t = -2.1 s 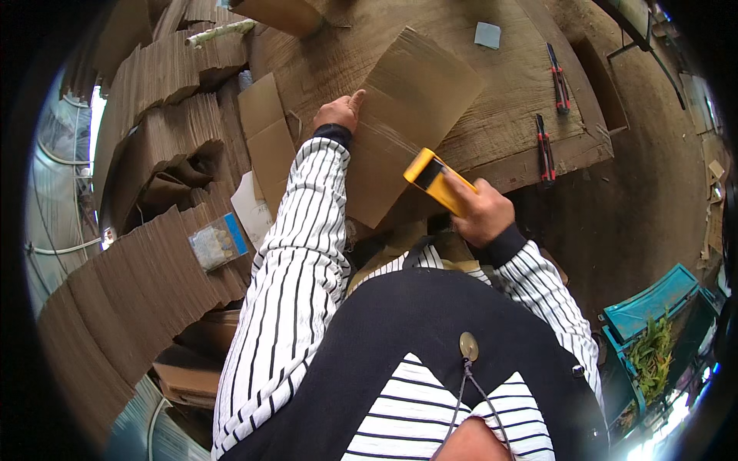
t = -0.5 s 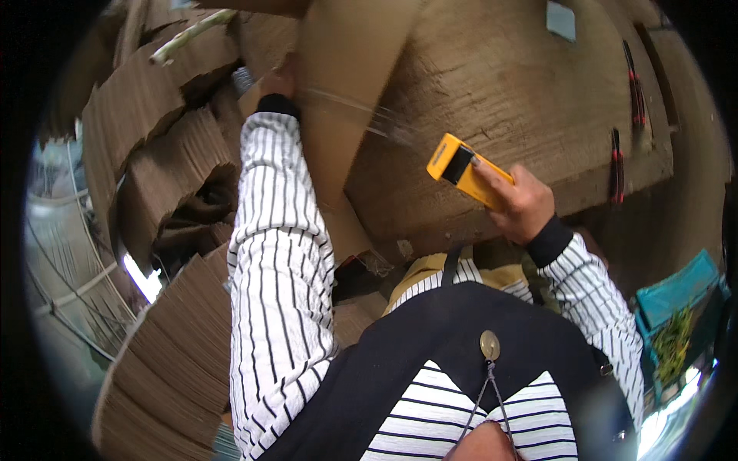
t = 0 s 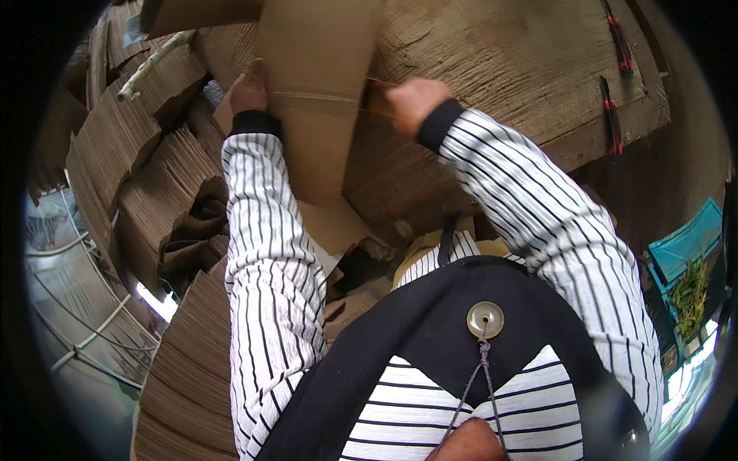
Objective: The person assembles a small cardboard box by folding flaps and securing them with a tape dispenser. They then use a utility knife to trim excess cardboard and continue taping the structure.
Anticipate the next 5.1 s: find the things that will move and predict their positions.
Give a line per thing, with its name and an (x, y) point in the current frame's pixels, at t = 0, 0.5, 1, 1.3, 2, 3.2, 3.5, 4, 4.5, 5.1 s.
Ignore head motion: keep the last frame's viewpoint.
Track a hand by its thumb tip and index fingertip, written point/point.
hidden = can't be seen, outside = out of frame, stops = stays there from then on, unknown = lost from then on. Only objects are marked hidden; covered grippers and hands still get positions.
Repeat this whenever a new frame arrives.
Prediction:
long brown cardboard box: (316, 86) (393, 76) (466, 125) (475, 118) (485, 128) (494, 64) (487, 102) (491, 96) (491, 99) (483, 112)
yellow tape dispenser: (378, 98) (536, 155) (585, 184) (578, 208) (542, 243) (498, 186) (486, 173) (485, 172) (505, 183) (543, 206)
left hand: (267, 64)/(253, 72) (382, 100)/(366, 56) (428, 181)/(388, 153) (439, 189)/(420, 165) (405, 154)/(413, 151) (444, 140)/(442, 123) (456, 172)/(440, 139) (463, 151)/(438, 149) (477, 157)/(448, 143) (491, 142)/(506, 142)
right hand: (405, 115)/(397, 101) (547, 183)/(549, 140) (585, 208)/(603, 173) (578, 232)/(599, 206) (559, 265)/(555, 244) (528, 210)/(512, 184) (520, 201)/(506, 179) (521, 196)/(506, 175) (536, 189)/(535, 174) (568, 225)/(568, 214)

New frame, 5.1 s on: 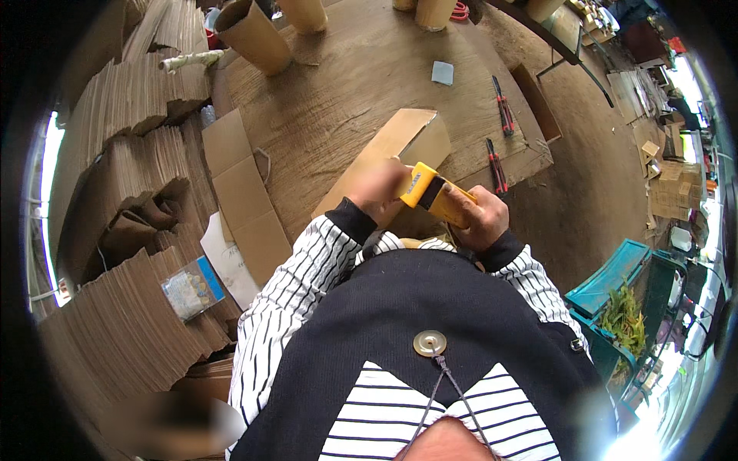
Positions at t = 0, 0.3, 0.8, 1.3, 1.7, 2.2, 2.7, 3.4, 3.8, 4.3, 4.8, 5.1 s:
long brown cardboard box: (394, 150) (394, 150) (390, 176) (419, 169) (419, 165) (422, 166) (420, 165) (382, 167) (415, 127) (396, 171) (401, 171) (417, 162)
yellow tape dispenser: (436, 195) (462, 153) (452, 123) (450, 137) (485, 172) (442, 182) (434, 199) (496, 150) (485, 143) (444, 118) (442, 127) (441, 131)
left hand: (403, 165)/(414, 171) (403, 125)/(406, 129) (372, 133)/(363, 141) (424, 151)/(407, 123) (422, 144)/(406, 126) (432, 134)/(413, 118) (432, 132)/(423, 106) (410, 212)/(413, 200) (445, 125)/(450, 136) (375, 138)/(372, 145) (403, 170)/(379, 152) (419, 141)/(405, 126)
right hand: (459, 217)/(450, 187) (486, 173)/(476, 140) (470, 133)/(451, 113) (467, 149)/(449, 134) (500, 186)/(484, 165) (451, 186)/(438, 176) (437, 196)/(430, 196) (508, 173)/(504, 141) (498, 166)/(496, 130) (464, 126)/(440, 110) (462, 134)/(435, 121) (459, 141)/(437, 126)

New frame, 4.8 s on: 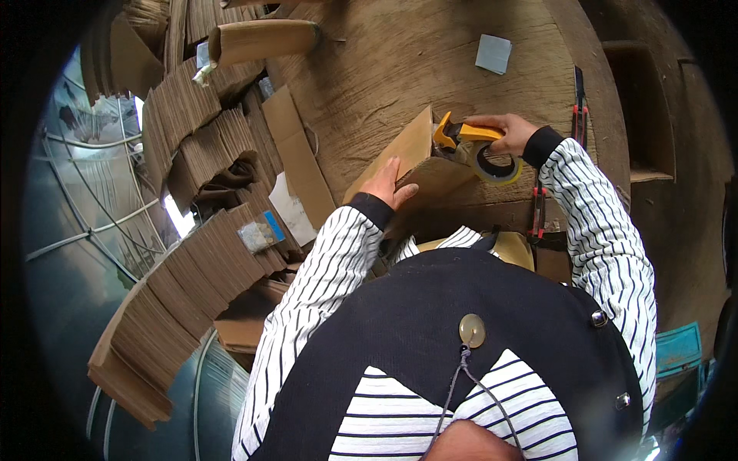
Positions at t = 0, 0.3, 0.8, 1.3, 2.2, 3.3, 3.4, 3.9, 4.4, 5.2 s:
long brown cardboard box: (417, 179) (432, 175) (431, 184) (405, 151) (420, 178) (426, 174) (426, 174) (424, 179) (444, 184) (414, 159)
yellow tape dispenser: (470, 136) (472, 139) (500, 229) (466, 222) (508, 161) (491, 127) (484, 129) (484, 137) (513, 185) (489, 228)
left hand: (414, 183)/(397, 155) (438, 152)/(426, 129) (446, 152)/(433, 135) (451, 178)/(469, 161) (407, 130)/(395, 133) (401, 110)/(397, 121) (402, 125)/(395, 135) (419, 166)/(410, 150) (458, 163)/(449, 134) (466, 189)/(482, 178)
right hand: (493, 152)/(467, 124) (490, 158)/(472, 127) (509, 255)/(508, 215) (470, 224)/(464, 207) (497, 188)/(525, 156) (511, 148)/(494, 112) (504, 146)/(485, 112) (500, 153)/(479, 122) (524, 207)/(515, 172) (488, 238)/(493, 213)

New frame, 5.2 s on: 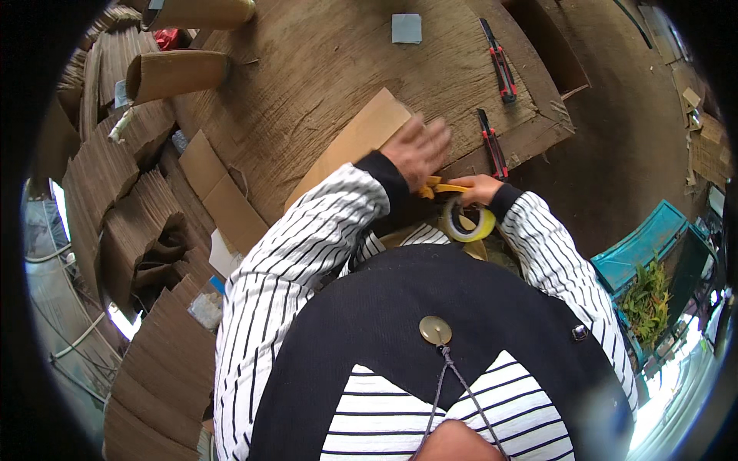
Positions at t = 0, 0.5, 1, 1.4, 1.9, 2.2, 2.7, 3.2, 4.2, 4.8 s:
long brown cardboard box: (360, 144) (367, 156) (367, 156) (371, 159) (404, 153) (402, 159) (350, 150) (348, 157) (396, 167) (398, 168)
yellow tape dispenser: (453, 196) (470, 170) (437, 92) (434, 106) (435, 120) (474, 160) (430, 190) (487, 161) (480, 125) (458, 128)
left hand: (421, 157)/(433, 140) (428, 143)/(439, 149) (336, 127)/(337, 136) (353, 159)/(336, 156) (409, 136)/(395, 112) (408, 133)/(401, 120) (419, 126)/(413, 111) (391, 180)/(398, 173) (379, 168)/(364, 154) (376, 115)/(378, 123)
right hand: (458, 204)/(449, 182) (497, 193)/(484, 157) (467, 105)/(434, 80) (461, 112)/(425, 93) (458, 133)/(429, 108) (494, 178)/(473, 147) (420, 183)/(424, 183) (485, 177)/(497, 154) (483, 157)/(497, 116) (491, 149)/(469, 112)

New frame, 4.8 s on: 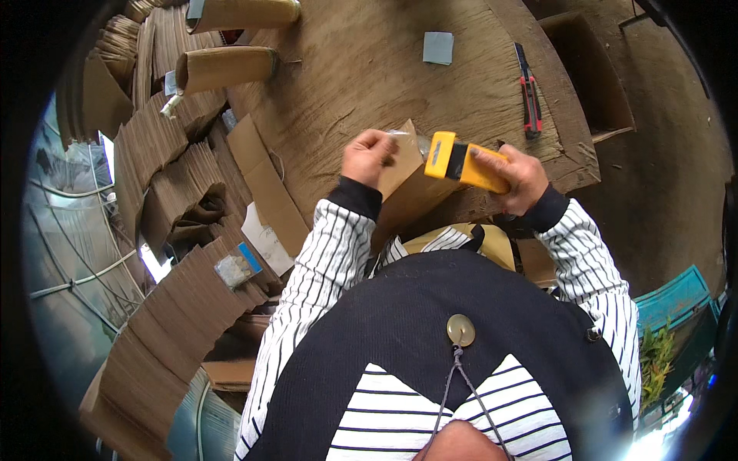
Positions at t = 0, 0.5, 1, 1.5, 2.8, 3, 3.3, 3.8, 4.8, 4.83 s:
long brown cardboard box: (404, 190) (402, 187) (417, 193) (424, 192) (393, 196) (401, 190) (404, 188) (419, 193) (382, 193) (382, 193)
yellow tape dispenser: (464, 163) (460, 145) (455, 148) (498, 226) (474, 146) (470, 148) (465, 152) (472, 170) (522, 211) (526, 208)
left hand: (391, 138)/(393, 145) (378, 170)/(365, 181) (430, 169)/(413, 141) (428, 161)/(421, 147) (368, 125)/(369, 134) (382, 154)/(377, 167) (390, 182)/(377, 169) (431, 162)/(426, 149) (419, 229)/(427, 220) (412, 224)/(420, 216)
right hand: (496, 187)/(473, 151) (483, 158)/(453, 129) (472, 163)/(452, 137) (511, 246)/(500, 210) (497, 168)/(478, 128) (490, 164)/(465, 132) (483, 170)/(460, 139) (492, 192)/(475, 161) (521, 228)/(529, 200) (523, 225)/(535, 197)

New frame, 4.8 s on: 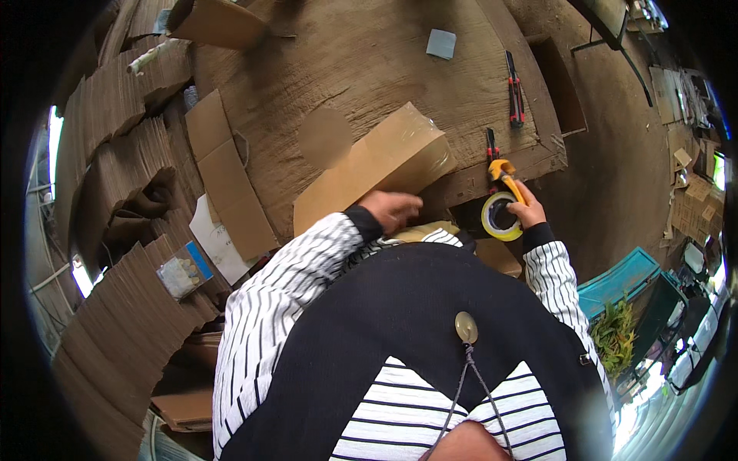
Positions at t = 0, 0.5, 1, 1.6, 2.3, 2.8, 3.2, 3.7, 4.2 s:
long brown cardboard box: (375, 171) (400, 164) (382, 193) (358, 210) (397, 176) (406, 174) (407, 191) (391, 206) (411, 187)
yellow tape dispenser: (506, 190) (487, 157) (485, 146) (452, 218) (447, 206) (456, 209) (465, 219) (440, 196) (459, 224)
left hand: (406, 205)/(413, 197) (366, 135)/(355, 140) (361, 169)/(341, 156) (413, 188)/(425, 188) (372, 118)/(374, 121) (385, 128)/(386, 130) (389, 127)/(390, 137) (415, 166)/(396, 148) (405, 161)/(390, 149)
right hand: (507, 205)/(511, 182) (477, 167)/(494, 151) (478, 166)/(496, 144) (476, 238)/(468, 215) (469, 237)/(459, 194) (474, 235)/(469, 201) (476, 237)/(477, 209) (460, 217)/(449, 188) (472, 244)/(471, 219)

